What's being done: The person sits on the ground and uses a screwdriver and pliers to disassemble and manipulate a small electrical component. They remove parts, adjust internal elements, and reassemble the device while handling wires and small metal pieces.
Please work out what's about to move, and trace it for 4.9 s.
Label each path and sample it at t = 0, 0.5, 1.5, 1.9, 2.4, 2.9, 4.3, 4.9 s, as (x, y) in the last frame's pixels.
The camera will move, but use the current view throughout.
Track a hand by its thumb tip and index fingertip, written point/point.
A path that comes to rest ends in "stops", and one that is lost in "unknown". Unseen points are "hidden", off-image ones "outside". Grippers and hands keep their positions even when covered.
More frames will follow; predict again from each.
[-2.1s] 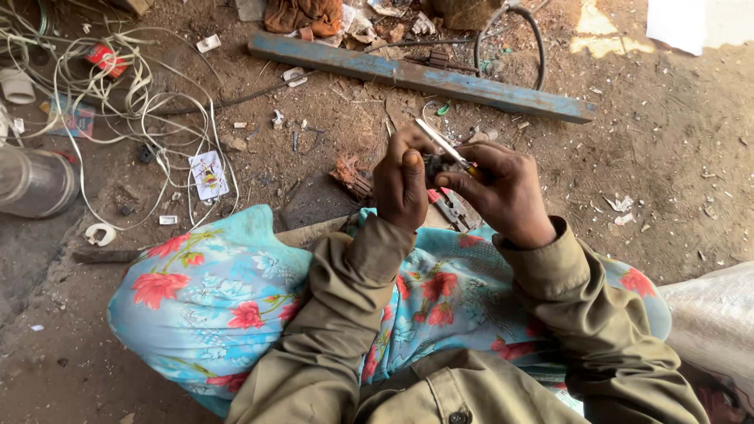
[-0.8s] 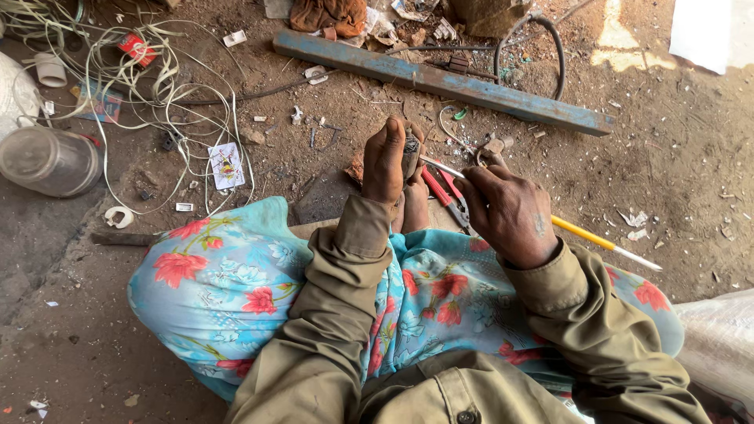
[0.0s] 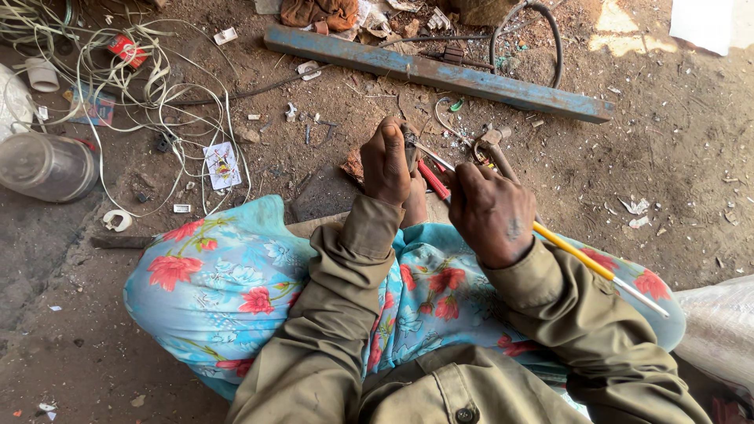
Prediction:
small dark motor armature: (409, 148) (408, 145) (403, 146) (404, 146) (413, 150) (408, 157) (399, 152) (388, 151)
long yellow screwdriver: (540, 228) (534, 226) (536, 222) (526, 229) (522, 224) (547, 205) (540, 203) (513, 195)
left hand: (389, 129)/(413, 133) (394, 128)/(405, 145) (383, 127)/(406, 135) (384, 131)/(405, 136) (395, 135)/(414, 142) (372, 125)/(421, 142) (369, 122)/(413, 137) (375, 110)/(389, 122)
right hand: (449, 174)/(463, 186) (445, 165)/(457, 178) (441, 173)/(459, 183) (446, 175)/(453, 183) (436, 161)/(450, 173) (467, 143)/(480, 160) (448, 170)/(460, 173) (471, 162)/(465, 148)

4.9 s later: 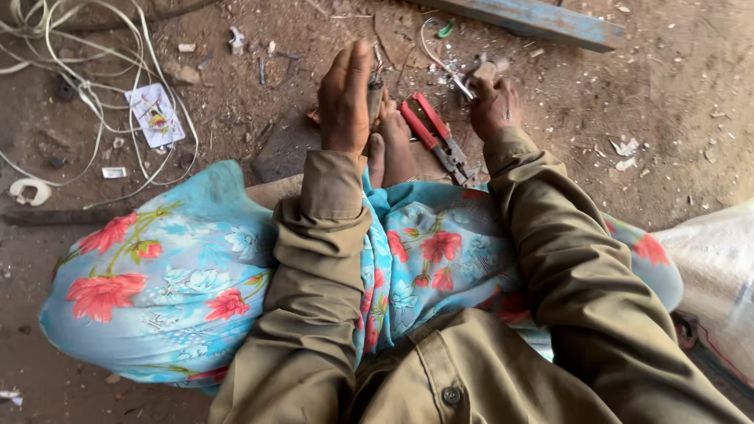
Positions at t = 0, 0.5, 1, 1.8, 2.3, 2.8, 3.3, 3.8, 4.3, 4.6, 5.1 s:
small dark motor armature: (375, 99) (392, 133) (389, 143) (395, 169) stops
long yellow screwdriver: (518, 148) (489, 170) stops
red-handled pliers: (437, 138) (431, 103) (486, 101) (440, 126) (437, 135) (436, 132) (446, 139) (452, 130) (459, 128) (451, 120) (450, 135)
left hand: (359, 46)/(376, 61) (404, 117)/(401, 108) (402, 102)/(394, 102) (437, 92)/(411, 85) (432, 98)/(409, 89) (436, 98)/(412, 87) (448, 109)/(422, 100) (451, 107)/(426, 94) (449, 103)/(431, 72) (454, 108)/(425, 56) (348, 115)/(346, 88)
right hand: (466, 103)/(459, 84) (415, 123)/(423, 98) (497, 73)/(490, 58) (468, 130)/(492, 122) (456, 130)/(481, 122) (452, 126)/(475, 122) (452, 135)/(471, 126) (461, 129)/(478, 122) (453, 137)/(433, 60) (413, 122)/(407, 46) (464, 85)/(451, 108)

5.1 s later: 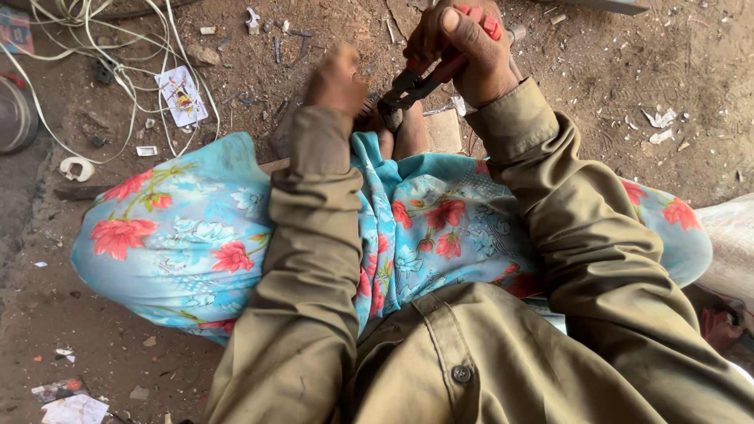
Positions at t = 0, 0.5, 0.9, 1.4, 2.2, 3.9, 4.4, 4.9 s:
small dark motor armature: (390, 114) (392, 117) (400, 120) (414, 123) hidden (386, 105) (386, 105) (362, 25)
long yellow screwdriver: (469, 128) (469, 128) (469, 128) (469, 128) (469, 128) (469, 128) (472, 109) (474, 100)
red-handled pliers: (434, 67) (439, 48) (468, 40) (466, 62) (463, 63) (546, 44) (439, 48) (424, 44)
left hand: (355, 82)/(353, 55) (410, 94)/(399, 58) (460, 29)/(453, 28) (455, 34)/(445, 44) (454, 44)/(454, 50) (396, 127)/(389, 86) (402, 121)/(395, 87) (391, 53)/outside
right hand: (452, 20)/(446, 53) outside (478, 31)/(457, 35) (528, 36)/(485, 50) (498, 36)/(463, 52) outside (433, 24)/(441, 13) (486, 92)/(484, 71)

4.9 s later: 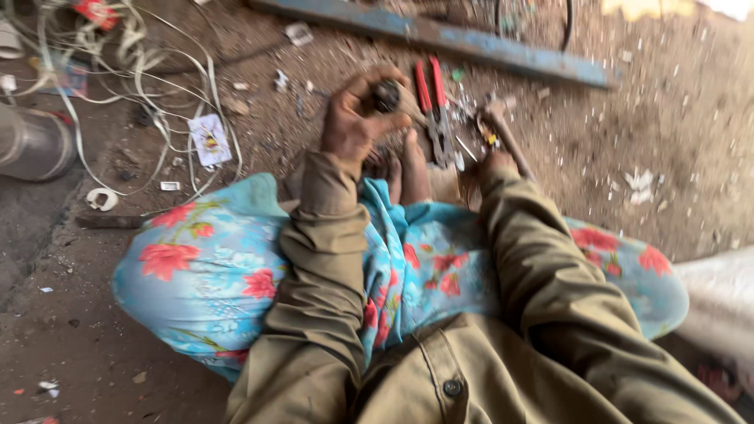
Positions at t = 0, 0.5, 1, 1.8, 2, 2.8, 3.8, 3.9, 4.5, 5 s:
small dark motor armature: (384, 97) (371, 86) (384, 92) (382, 93) (382, 93) (385, 96) (379, 91) stops
long yellow screwdriver: (477, 161) (488, 136) (491, 179) (494, 182) (493, 181) (501, 179) (507, 181) stops
left hand: (407, 120)/(397, 72) (393, 103)/(386, 58) (403, 113)/(396, 62) (399, 117)/(394, 68) (400, 116)/(395, 69) (402, 117)/(398, 73) (405, 112)/(393, 70) (403, 109)/(391, 68) (403, 108)/(395, 72) (396, 105)/(389, 61)
right hand: (484, 152)/(482, 135) (486, 106)/(478, 80) (449, 146)/(444, 131) (445, 146)/(442, 138) (446, 144)/(441, 135) (447, 143)/(444, 131) (454, 145)/(446, 139) (453, 145)/(446, 139) (454, 130)/(454, 126) (458, 130)/(457, 127)

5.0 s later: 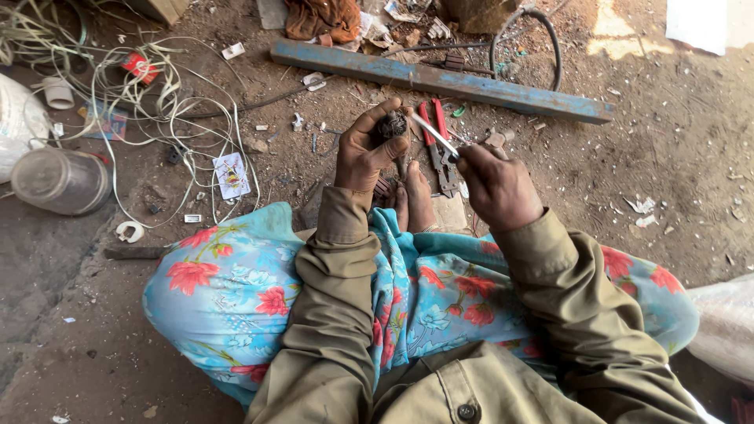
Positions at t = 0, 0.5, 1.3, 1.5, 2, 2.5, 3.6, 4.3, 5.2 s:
small dark motor armature: (391, 127) (394, 128) (382, 147) (376, 140) (388, 139) (396, 148) (380, 153) (364, 151) (423, 174)
long yellow screwdriver: (509, 199) (509, 211) (519, 205) (504, 210) (492, 212) (505, 224) (518, 187) (513, 211) (523, 138)
left hand: (406, 141)/(398, 104) (406, 143)/(400, 105) (346, 118)/(396, 106) (339, 119)/(387, 103) (365, 122)/(392, 110) (352, 124)/(397, 116) (331, 117)/(383, 130) (304, 128)/(352, 125) (433, 160)/(423, 155)
right hand: (462, 161)/(460, 159) (455, 170)/(452, 165) (461, 166)/(458, 158) (444, 176)/(442, 168) (438, 181)/(433, 162) (436, 173)/(431, 149) (465, 165)/(462, 142) (441, 178)/(430, 158) (576, 100)/(568, 100)

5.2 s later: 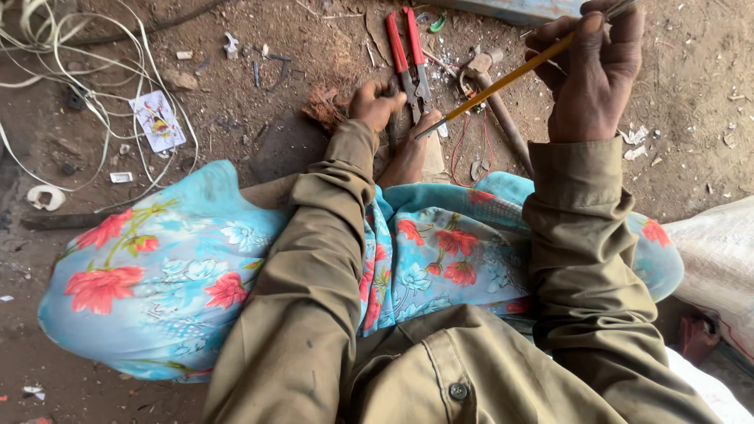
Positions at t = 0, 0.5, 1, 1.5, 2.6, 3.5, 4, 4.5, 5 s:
small dark motor armature: (395, 112) (397, 123) (389, 130) (384, 127) stops
long yellow screwdriver: (518, 72) (506, 76) (517, 79) (517, 81) (475, 81) (347, 61) (351, 64) (354, 61) (370, 61)
hammer: (502, 115) (502, 115) (502, 115) (502, 115) (502, 115) (501, 101) (502, 95) (506, 95) (537, 28)
left hand: (407, 91)/(395, 85) (393, 116)/(379, 98) (398, 127)/(382, 106) (390, 131)/(372, 100) (413, 125)/(401, 45) (341, 21)/(356, 42) (355, 36)/(360, 77) (365, 41)/(365, 79) (394, 50)/(385, 85)
right hand: (594, 18)/(582, 18) (586, 25)/(588, 2) (602, 28)/(605, 7) (589, 33)/(588, 14) (576, 26)/(562, 21) (490, 104)/(512, 90) (489, 107)/(494, 82) (503, 95)/(511, 93) (541, 45)/(531, 28)

